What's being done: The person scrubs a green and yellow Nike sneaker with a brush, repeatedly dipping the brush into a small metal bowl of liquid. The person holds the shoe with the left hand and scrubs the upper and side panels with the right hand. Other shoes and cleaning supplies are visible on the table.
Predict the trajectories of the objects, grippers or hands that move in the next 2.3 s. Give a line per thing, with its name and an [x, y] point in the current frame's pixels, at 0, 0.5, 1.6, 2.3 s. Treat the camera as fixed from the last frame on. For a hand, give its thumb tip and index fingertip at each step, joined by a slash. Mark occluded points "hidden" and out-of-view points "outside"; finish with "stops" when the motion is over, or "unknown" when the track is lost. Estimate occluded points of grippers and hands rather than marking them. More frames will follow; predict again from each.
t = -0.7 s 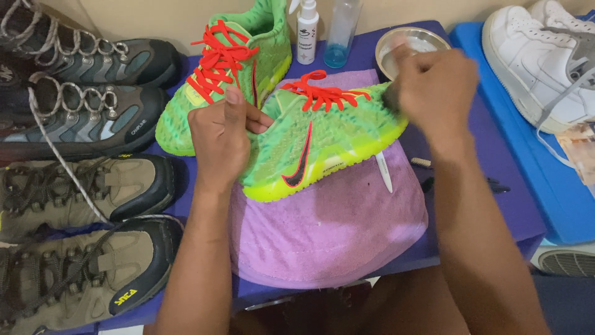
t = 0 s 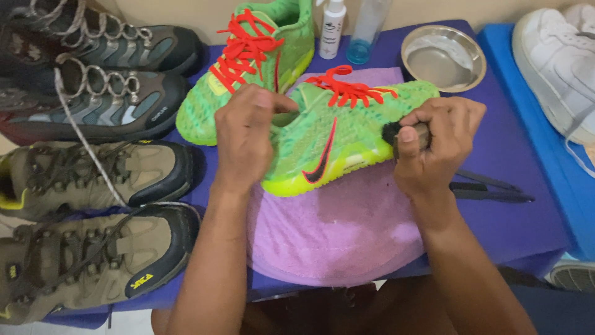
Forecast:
green and yellow Nike sneaker: [342, 135] [341, 133] [343, 139] [340, 120]
left hand: [263, 95]/[292, 108] [312, 150]/[293, 125] [311, 112]/[275, 141] [283, 92]/[267, 138]
right hand: [404, 129]/[406, 126] [430, 123]/[415, 122] [447, 133]/[420, 121] [445, 131]/[411, 125]

